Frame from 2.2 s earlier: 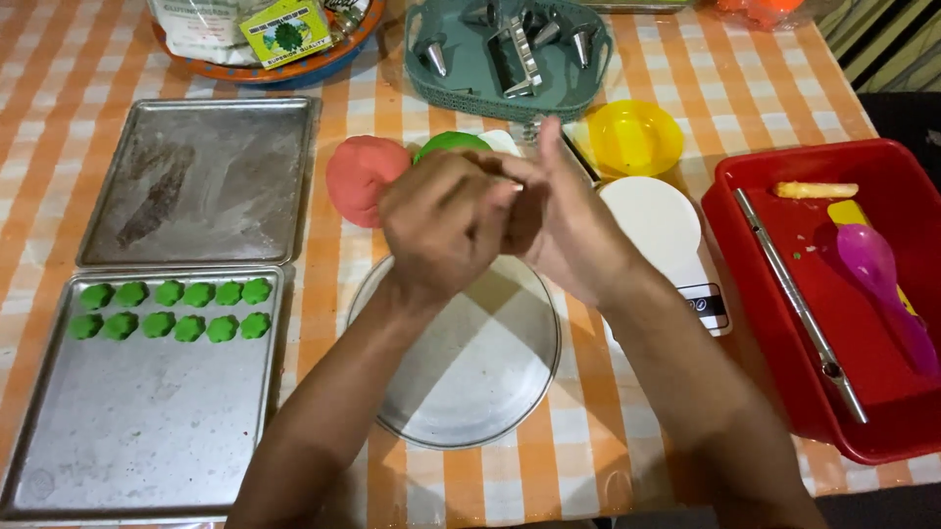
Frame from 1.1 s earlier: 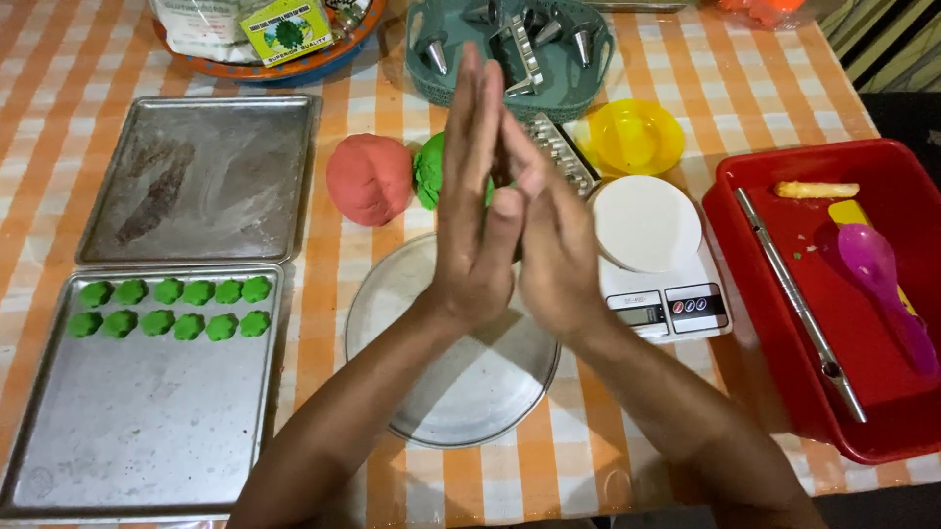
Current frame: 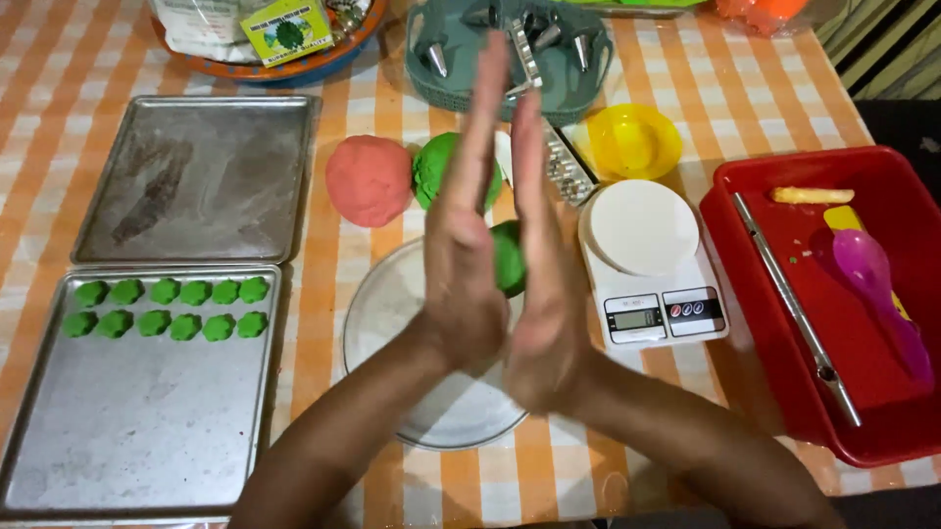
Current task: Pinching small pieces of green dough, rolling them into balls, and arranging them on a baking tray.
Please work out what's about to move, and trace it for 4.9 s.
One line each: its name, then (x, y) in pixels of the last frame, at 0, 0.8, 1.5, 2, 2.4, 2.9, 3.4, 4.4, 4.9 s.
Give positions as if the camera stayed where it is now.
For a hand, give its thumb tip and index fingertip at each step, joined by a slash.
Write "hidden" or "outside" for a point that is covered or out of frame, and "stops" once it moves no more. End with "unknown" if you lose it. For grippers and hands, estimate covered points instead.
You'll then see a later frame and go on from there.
small piece of green dough: (509, 257) (504, 237) (488, 213) (541, 209) (502, 222) (525, 241) (543, 216) (551, 244) (568, 224)
left hand: (462, 229)/(485, 57) (464, 183)/(527, 113) (529, 156)/(504, 212) (486, 144)/(564, 129) (467, 192)/(452, 106) (504, 195)/(500, 110) (555, 235)/(549, 106) (524, 228)/(551, 126) (541, 222)/(577, 146)
right hand: (539, 331)/(547, 122) (594, 140)/(598, 35) (611, 158)/(517, 155) (518, 194)/(505, 151) (497, 204)/(480, 143) (545, 193)/(508, 130) (594, 166)/(517, 124) (627, 187)/(600, 87) (630, 174)/(628, 61)

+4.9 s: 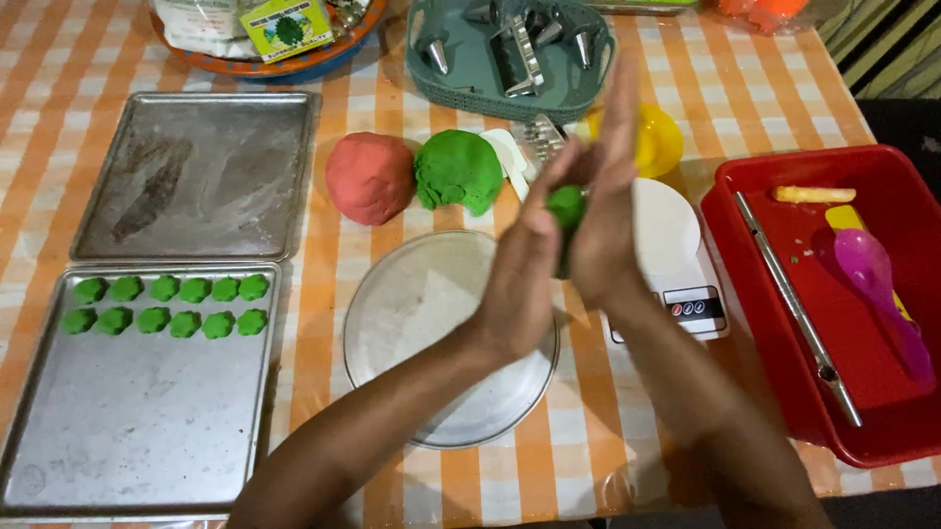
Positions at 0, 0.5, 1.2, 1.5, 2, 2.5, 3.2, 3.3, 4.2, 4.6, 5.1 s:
small piece of green dough: (566, 223) (520, 193) (507, 200) (545, 218) (555, 227) (566, 237) (552, 233) (585, 236) (522, 244) (524, 238) (557, 236)
left hand: (539, 222)/(575, 145) (518, 179)/(519, 118) (462, 157)/(511, 143) (528, 176)/(543, 128) (524, 203)/(509, 111) (573, 246)/(566, 158) (539, 252)/(555, 145) (578, 266)/(589, 160) (506, 194)/(545, 242) (497, 218)/(486, 110) (511, 261)/(541, 137)
right hand: (628, 173)/(627, 59) (589, 149)/(536, 105) (526, 170)/(494, 163) (574, 148)/(543, 99) (540, 204)/(520, 102) (636, 173)/(602, 65) (604, 193)/(580, 68) (673, 149)/(630, 45) (620, 144)/(567, 89) (525, 273)/(510, 158) (617, 210)/(564, 93)

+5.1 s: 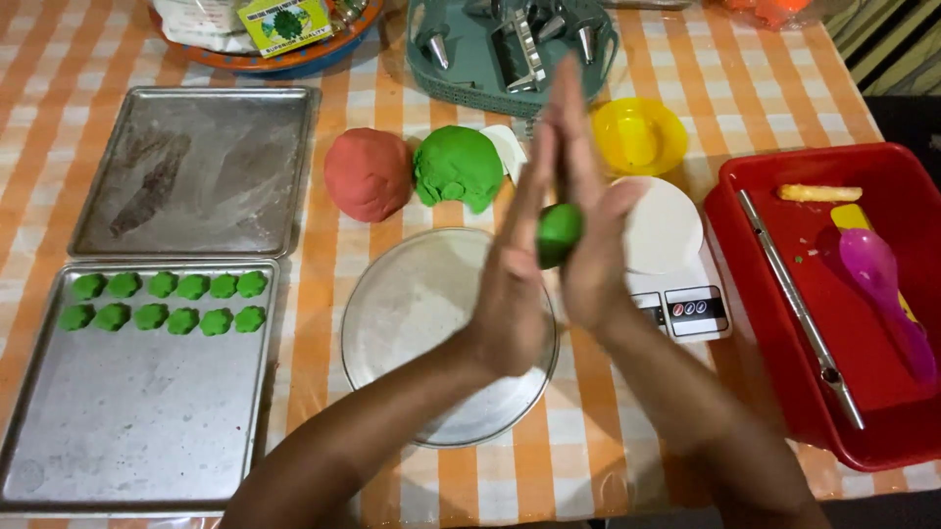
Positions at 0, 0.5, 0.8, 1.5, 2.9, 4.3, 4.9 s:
small piece of green dough: (557, 235) (576, 206) (527, 204) (515, 207) (476, 213) (572, 213) (520, 228)
left hand: (509, 261)/(542, 133) (594, 227)/(576, 146) (506, 153)/(485, 111) (483, 149)/(504, 131) (429, 119)/(497, 96) (561, 270)/(546, 139) (542, 243)/(553, 127)
right hand: (620, 209)/(567, 88) (657, 133)/(621, 55) (572, 117)/(528, 128) (519, 173)/(501, 140) (485, 227)/(474, 167) (651, 134)/(589, 54) (557, 223)/(559, 88)

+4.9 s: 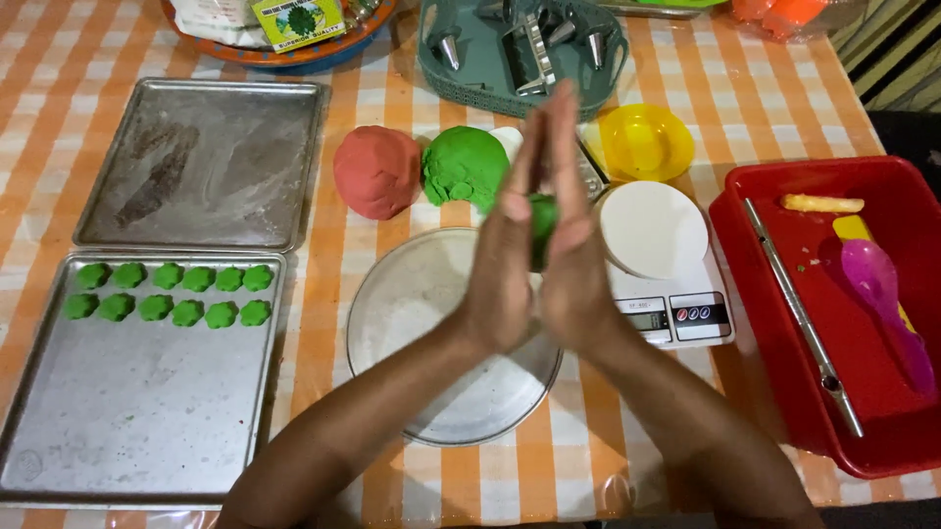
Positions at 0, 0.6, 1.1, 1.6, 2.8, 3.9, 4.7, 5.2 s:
small piece of green dough: (541, 229) (576, 203) (492, 205) (488, 181) (480, 208) (604, 235) (530, 224) (515, 211)
left hand: (567, 243)/(574, 131) (565, 215)/(609, 153) (527, 154)/(529, 178) (467, 126)/(509, 122) (418, 106)/(452, 123) (600, 279)/(595, 164) (538, 161)/(542, 160) (475, 140)/(521, 127)
right hand: (582, 224)/(581, 92) (632, 213)/(641, 53) (604, 136)/(537, 122) (562, 157)/(520, 125) (481, 234)/(489, 218) (704, 137)/(629, 48) (617, 109)/(551, 98) (550, 153)/(494, 153)

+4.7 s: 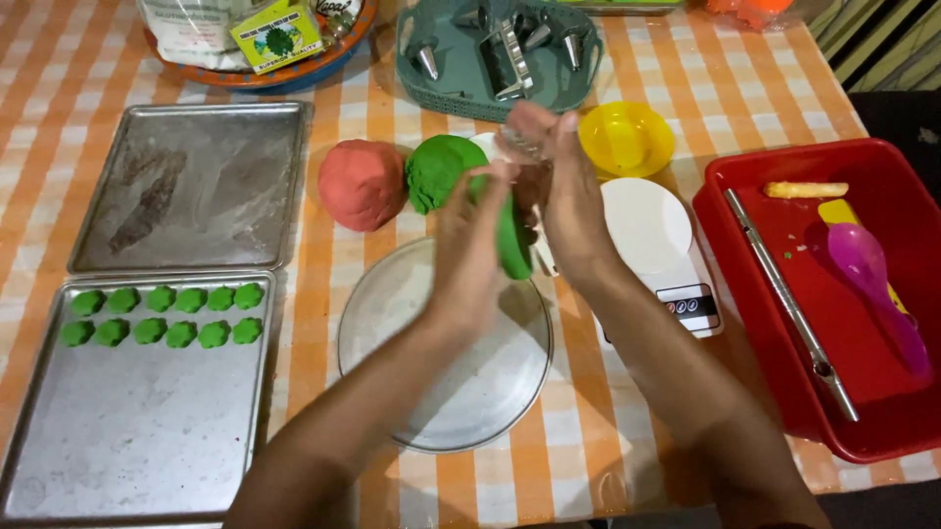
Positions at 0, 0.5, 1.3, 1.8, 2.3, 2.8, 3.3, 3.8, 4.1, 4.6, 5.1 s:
small piece of green dough: (506, 229) (488, 218) (482, 215) (487, 230) (511, 230) (503, 222) (458, 201) (453, 188) (509, 220) (530, 209) (524, 181)
left hand: (507, 167)/(515, 166) (440, 152)/(486, 136) (434, 151)/(448, 92) (451, 178)/(474, 113) (495, 180)/(509, 223) (503, 186)/(488, 229) (437, 120)/(466, 104) (430, 136)/(454, 95) (490, 212)/(494, 135) (497, 217)/(531, 141) (543, 184)/(538, 144)
right hand: (581, 113)/(521, 104) (519, 159)/(466, 162) (501, 168)/(489, 146) (518, 169)/(498, 128) (503, 275)/(492, 131) (515, 254)/(445, 157) (452, 253)/(449, 155) (488, 189)/(504, 94) (523, 176)/(516, 87) (601, 157)/(546, 67) (571, 128)/(566, 74)

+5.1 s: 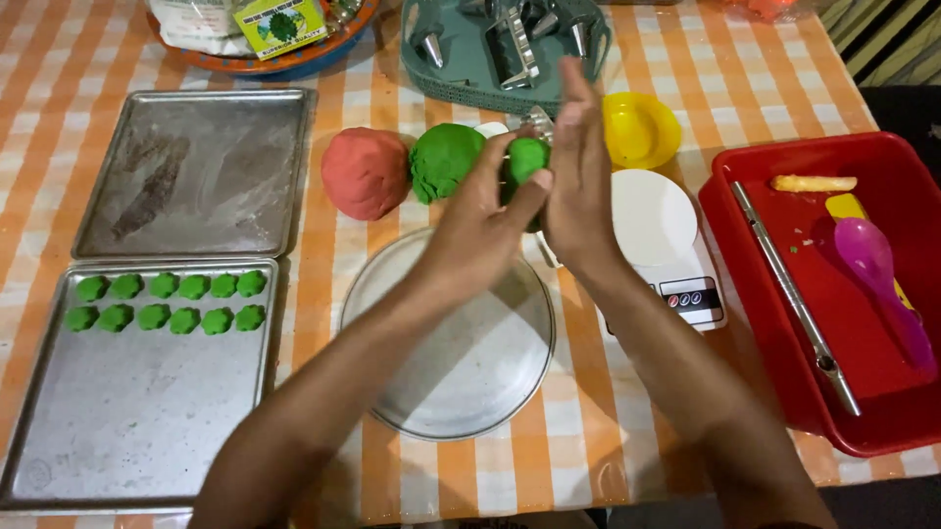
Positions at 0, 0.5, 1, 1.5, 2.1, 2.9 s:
small piece of green dough: (526, 170) (435, 287) (435, 317) stops
left hand: (545, 174)/(541, 133) (450, 294)/(431, 256) (436, 360)/(454, 268) (443, 361)/(457, 267) (449, 360)/(456, 264) (457, 347)/(447, 254)
right hand: (574, 117)/(570, 62) (495, 173)/(487, 172) (518, 212)/(516, 198) (534, 238)/(532, 210) (553, 182)/(572, 140) (718, 232)/(729, 234)

